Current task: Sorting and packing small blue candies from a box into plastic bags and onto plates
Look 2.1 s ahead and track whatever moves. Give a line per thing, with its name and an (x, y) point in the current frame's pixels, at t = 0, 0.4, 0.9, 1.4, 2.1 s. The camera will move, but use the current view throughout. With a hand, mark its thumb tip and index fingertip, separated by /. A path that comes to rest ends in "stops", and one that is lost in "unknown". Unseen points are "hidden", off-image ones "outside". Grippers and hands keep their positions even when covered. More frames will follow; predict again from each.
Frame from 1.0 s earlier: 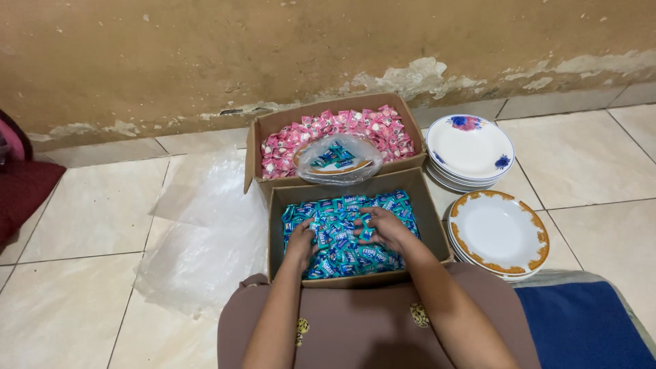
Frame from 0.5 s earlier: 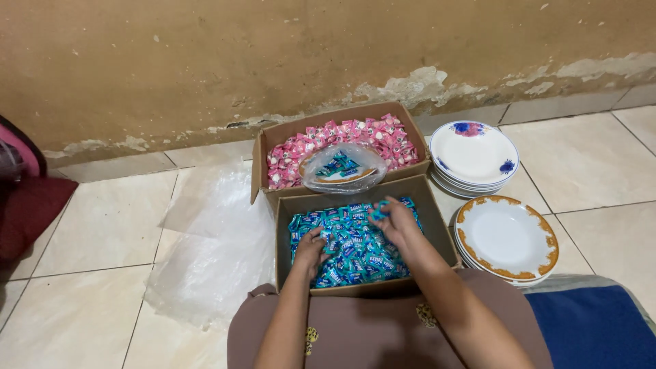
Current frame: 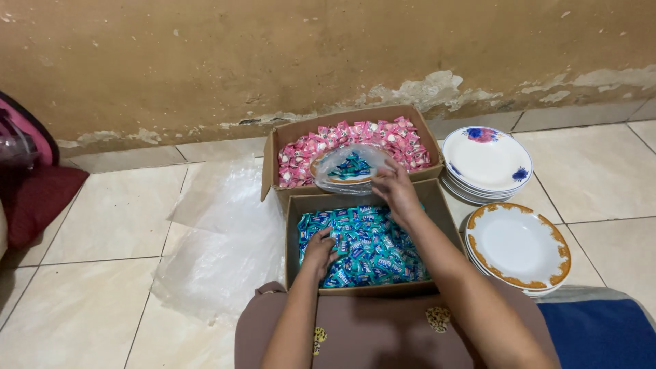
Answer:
small bunch of blue candies: (334, 238) (330, 237) (331, 236) (332, 236) (351, 162)
small bunch of blue candies: hidden (374, 266) (381, 235) (384, 232) (387, 231)
left hand: (335, 240)/(330, 228) (332, 242)/(326, 229) (329, 240)/(324, 228) (329, 239)/(325, 228) (356, 172)/(339, 160)
right hand: (376, 178)/(390, 158) (379, 284)/(369, 258) (381, 232)/(372, 217) (383, 229)/(376, 212) (385, 227)/(381, 217)

